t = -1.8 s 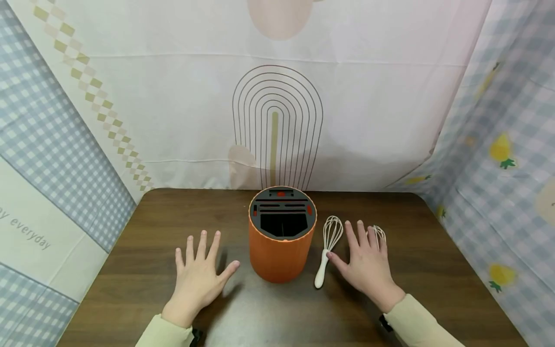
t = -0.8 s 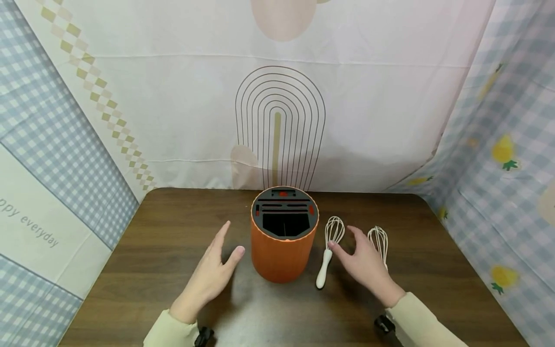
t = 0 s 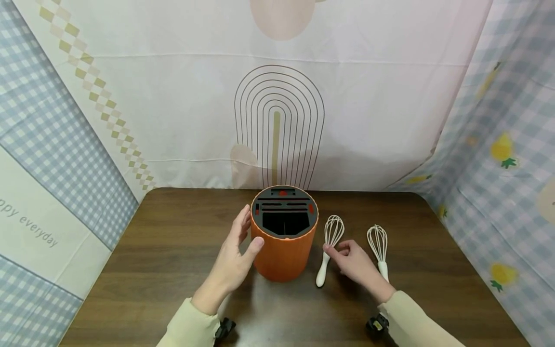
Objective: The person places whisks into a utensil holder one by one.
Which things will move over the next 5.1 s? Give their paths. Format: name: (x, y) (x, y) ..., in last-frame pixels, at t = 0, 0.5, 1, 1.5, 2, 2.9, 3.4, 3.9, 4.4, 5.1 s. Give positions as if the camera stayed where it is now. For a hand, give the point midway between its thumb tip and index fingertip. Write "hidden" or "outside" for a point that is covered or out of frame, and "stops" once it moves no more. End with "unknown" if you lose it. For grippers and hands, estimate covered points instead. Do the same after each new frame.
white whisk: (329, 249) (329, 249) (328, 249) (330, 249) (333, 248) (350, 210) (357, 197) (363, 183) (347, 181) (324, 187)
right hand: (334, 246) (329, 252) (331, 260) (332, 261) (333, 258) (346, 218) (352, 204) (356, 191) (339, 189) (317, 195)

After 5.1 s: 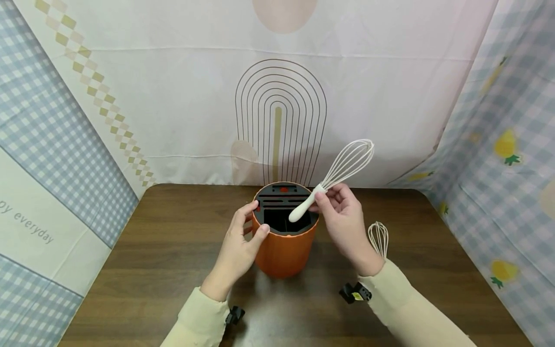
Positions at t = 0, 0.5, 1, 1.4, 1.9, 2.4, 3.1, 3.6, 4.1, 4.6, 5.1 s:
white whisk: (326, 184) (312, 190) (302, 195) (289, 204) (284, 212) (279, 219) (275, 226) stops
right hand: (319, 192) (307, 197) (299, 199) (292, 204) (289, 203) (286, 205) (287, 208) (324, 198) (360, 218) (380, 238) (388, 246)

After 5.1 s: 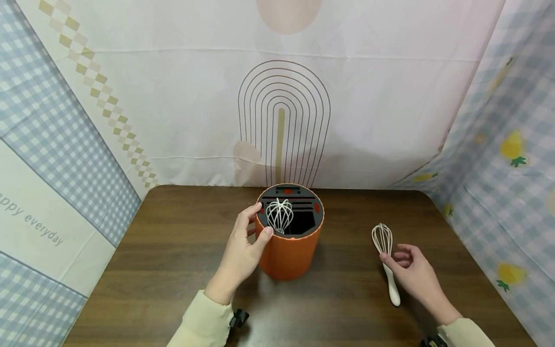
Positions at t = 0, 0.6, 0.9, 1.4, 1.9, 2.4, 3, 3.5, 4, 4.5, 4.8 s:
white whisk: (386, 258) (386, 258) (389, 260) (390, 261) (392, 262) (397, 246) (406, 227) (399, 209) (381, 196) (371, 188) (365, 184)
right hand: (392, 248) (390, 257) (390, 261) (388, 267) (389, 267) (390, 248) (384, 225) (377, 211) (367, 202) (358, 194) (350, 191)

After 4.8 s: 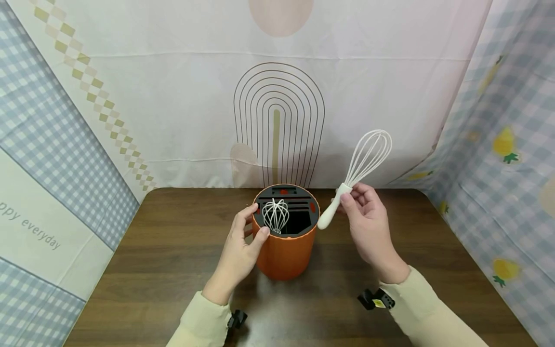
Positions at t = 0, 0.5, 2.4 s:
white whisk: (349, 181) (337, 184) (305, 216)
right hand: (345, 190) (334, 192) (310, 203)

